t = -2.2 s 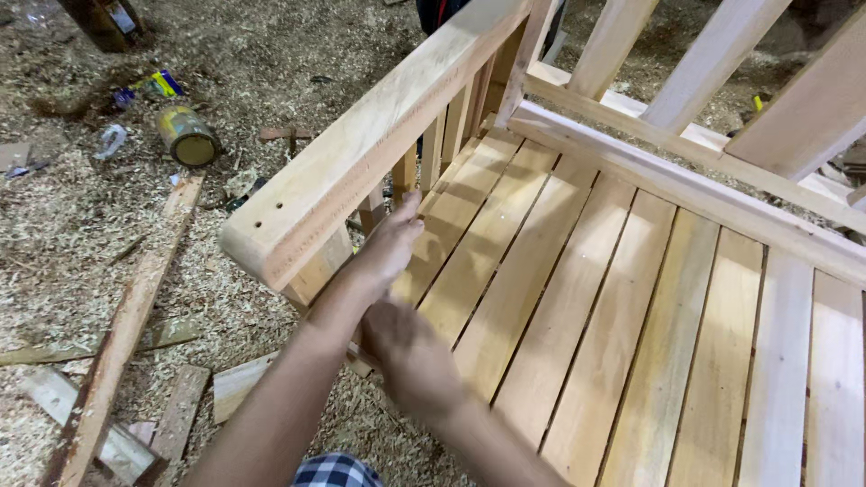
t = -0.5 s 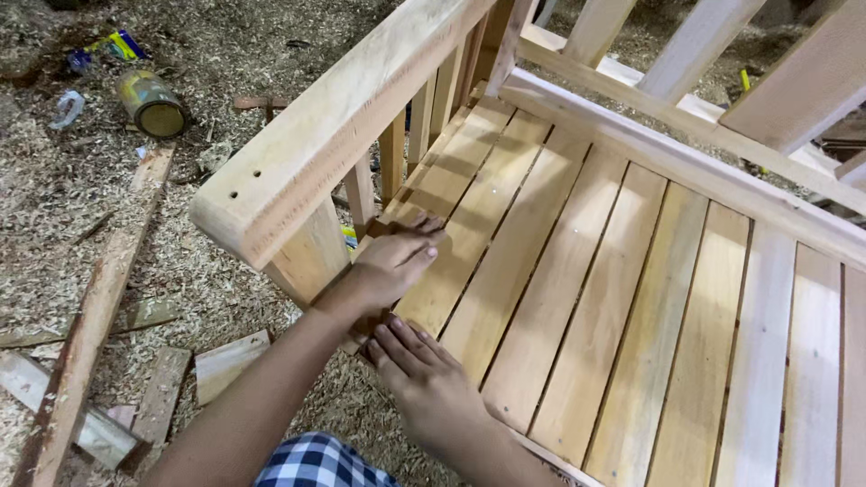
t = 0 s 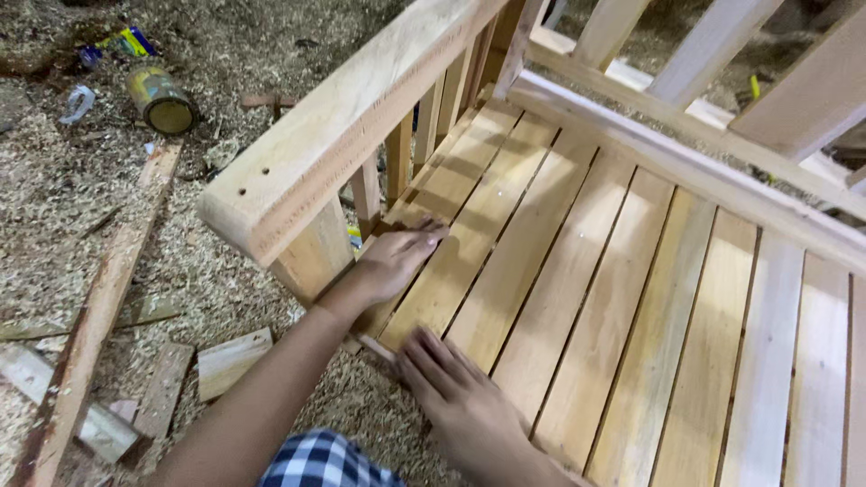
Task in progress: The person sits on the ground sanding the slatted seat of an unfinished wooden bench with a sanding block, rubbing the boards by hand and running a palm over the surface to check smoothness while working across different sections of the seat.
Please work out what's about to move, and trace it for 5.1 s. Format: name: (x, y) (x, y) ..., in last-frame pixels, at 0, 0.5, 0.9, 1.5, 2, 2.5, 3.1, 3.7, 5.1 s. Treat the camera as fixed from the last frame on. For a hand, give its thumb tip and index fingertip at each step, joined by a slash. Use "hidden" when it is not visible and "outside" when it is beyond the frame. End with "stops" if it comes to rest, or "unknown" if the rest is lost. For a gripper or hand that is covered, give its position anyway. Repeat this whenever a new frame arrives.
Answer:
maroon sandpaper block: (422, 352) (422, 354) (428, 366) (422, 349) (404, 340) (416, 354) (407, 339) (425, 345) (429, 351)
right hand: (427, 402)/(402, 353) (430, 399)/(395, 353) (457, 400)/(423, 353) (457, 363)/(446, 352) (440, 356)/(435, 346) (440, 366)/(437, 356) (427, 356)/(431, 342) (431, 367)/(414, 328) (409, 390)/(392, 349)

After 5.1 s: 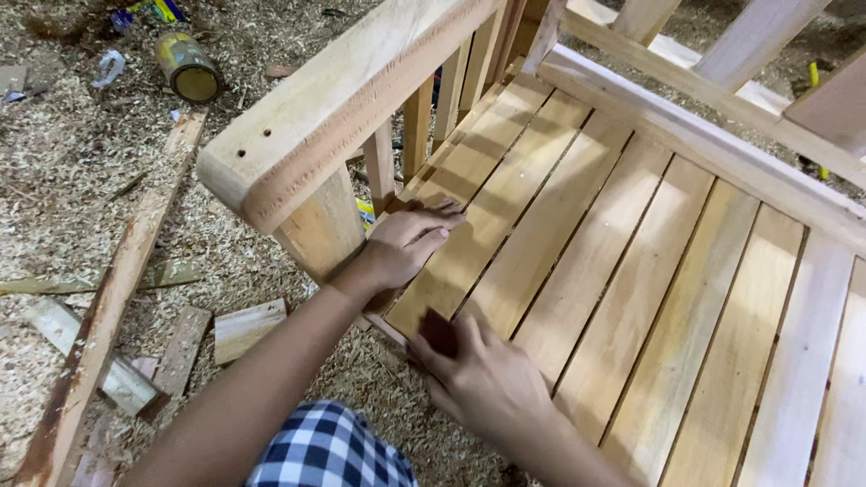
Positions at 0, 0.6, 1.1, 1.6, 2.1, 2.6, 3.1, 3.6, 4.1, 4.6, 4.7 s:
maroon sandpaper block: (440, 334) (407, 331) (463, 293) (468, 312) (513, 259) (510, 241) (421, 268) (458, 301) (479, 377) (503, 395) (495, 388)
left hand: (448, 235)/(466, 217) (445, 233)/(465, 218) (449, 229)/(468, 217) (448, 229)/(466, 216) (448, 226)/(465, 215) (454, 211)/(457, 212) (468, 196)/(454, 204) (467, 204)/(452, 226) (470, 242)/(476, 212) stops
right hand: (417, 372)/(402, 330) (407, 377)/(394, 349) (434, 350)/(421, 303) (437, 355)/(424, 314) (460, 299)/(454, 270) (479, 261)/(503, 222) (411, 330)/(433, 266) (418, 373)/(443, 294) (450, 443)/(464, 356) (466, 440)/(463, 390) (478, 430)/(463, 384)

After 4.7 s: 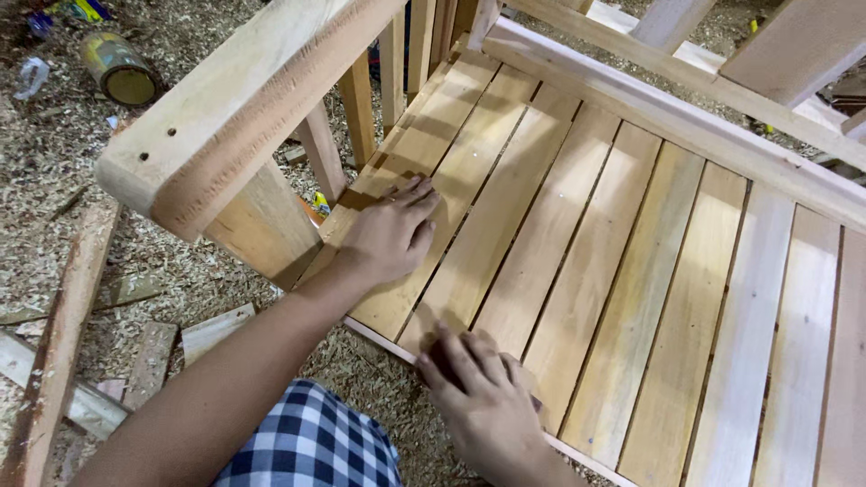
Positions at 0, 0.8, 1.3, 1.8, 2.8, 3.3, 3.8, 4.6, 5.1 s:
maroon sandpaper block: (467, 363) (457, 361) (461, 369) (495, 429) (525, 422) (561, 451) (551, 446) (605, 386) (655, 423)
left hand: (428, 222)/(431, 194) (424, 223)/(427, 189) (422, 222)/(426, 189) (418, 220)/(426, 191) (546, 349)/(549, 258) (549, 343)/(548, 257) (534, 341)/(542, 261) (523, 425)/(534, 419) (530, 379)/(517, 366)
right hand: (454, 405)/(436, 362) (451, 398)/(420, 364) (459, 402)/(420, 360) (473, 466)/(456, 416) (518, 440)/(494, 403) (540, 463)/(532, 418) (527, 459)/(523, 414) (621, 419)/(614, 391) (682, 430)/(659, 407)

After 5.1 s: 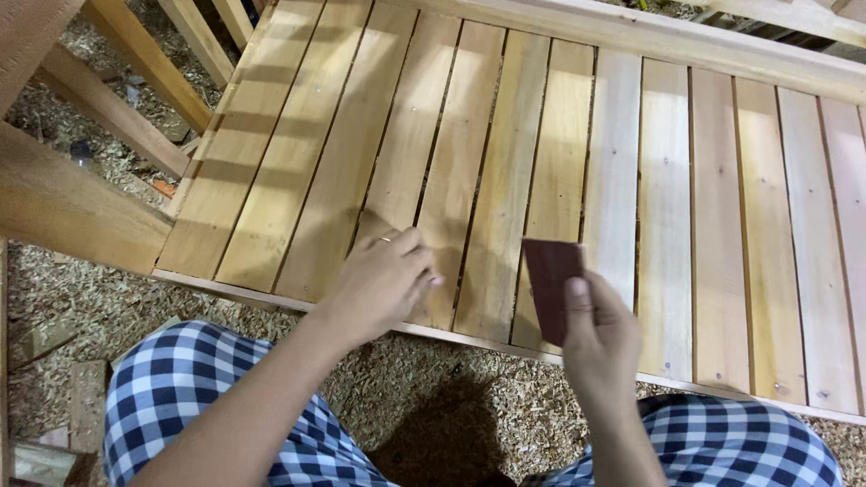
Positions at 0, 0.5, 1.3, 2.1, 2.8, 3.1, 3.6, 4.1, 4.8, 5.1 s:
maroon sandpaper block: (553, 288) (543, 295) (540, 292) (453, 315) (427, 320) (426, 316) (458, 321) (439, 320) (469, 314) (461, 318)
left hand: (439, 287)/(427, 280) (431, 335)/(423, 326) (421, 319)/(419, 275) (402, 197)/(399, 168) (407, 204)/(409, 166) (406, 209)/(407, 166) (407, 203)/(406, 164) stops
right hand: (573, 284)/(557, 274) (565, 282)/(540, 277) (562, 280)/(538, 281) (462, 328)/(475, 315) (448, 332)/(462, 326) (449, 330)/(465, 326) (456, 327)/(470, 326) (463, 333)/(482, 334) (483, 327)/(485, 314) (451, 331)/(471, 320)

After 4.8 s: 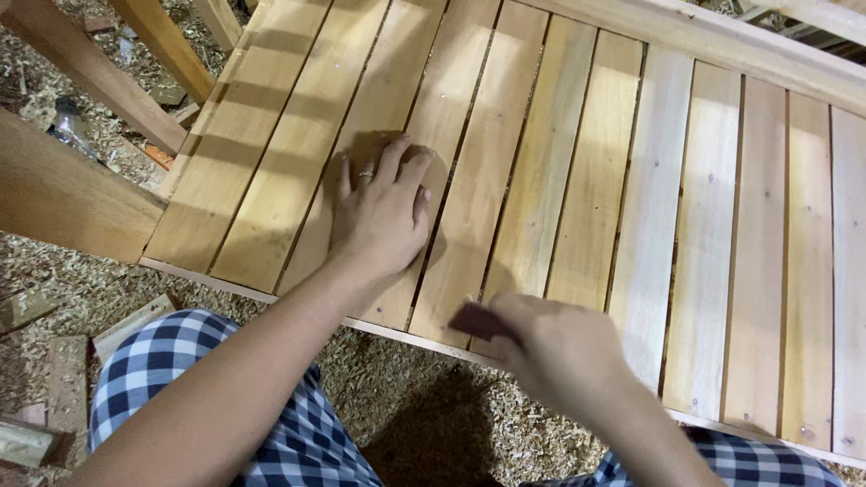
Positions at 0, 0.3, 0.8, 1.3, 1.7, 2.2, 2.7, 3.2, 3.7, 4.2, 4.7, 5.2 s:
maroon sandpaper block: (480, 323) (473, 328) (468, 330) (489, 341) (451, 338) (480, 347) (477, 327) (523, 266) (519, 270) (538, 141) (534, 115) (525, 297)
left hand: (421, 195)/(423, 154) (422, 193)/(425, 152) (424, 194)/(422, 152) (422, 197)/(422, 155) (421, 197)/(421, 154) (423, 198)/(424, 154) (422, 194)/(424, 153) (423, 191)/(426, 150) (461, 176)/(461, 129) (454, 156)/(460, 130) (453, 153)/(459, 131) (465, 158)/(473, 133)
right hand: (495, 338)/(497, 324) (462, 341)/(483, 331) (472, 340)/(483, 336) (466, 336)/(469, 343) (451, 340)/(463, 350) (451, 341)/(455, 316) (463, 349)/(474, 323) (476, 259)/(474, 259) (512, 336)/(517, 281) (475, 167)/(525, 121) (476, 131)/(525, 88) (503, 322)/(555, 269)

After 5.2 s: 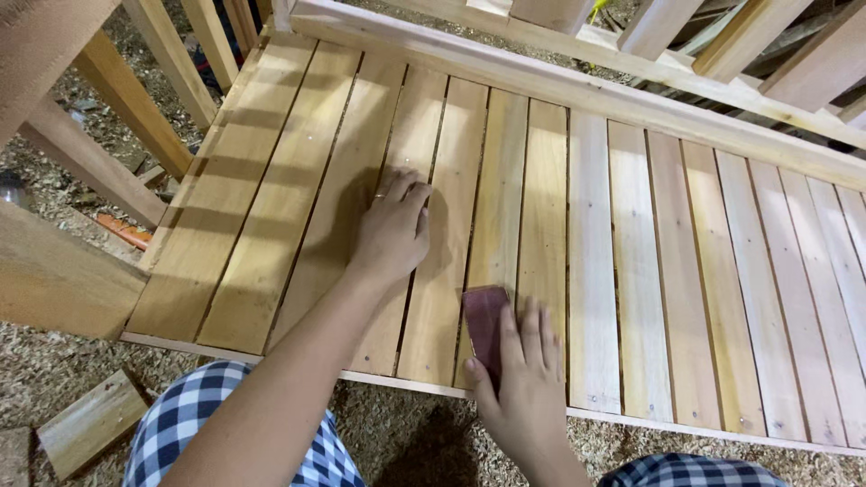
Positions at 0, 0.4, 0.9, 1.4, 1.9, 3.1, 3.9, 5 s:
maroon sandpaper block: (487, 329) (496, 343) (471, 323) (478, 343) (473, 334) (459, 277) (484, 306) (525, 288)
right hand: (471, 354)/(510, 301) (485, 383)/(500, 319) (486, 342)/(475, 312) (487, 405)/(475, 353) (485, 372)/(473, 328) (466, 311)/(482, 297) (464, 326)/(487, 370) (532, 313)/(569, 300)

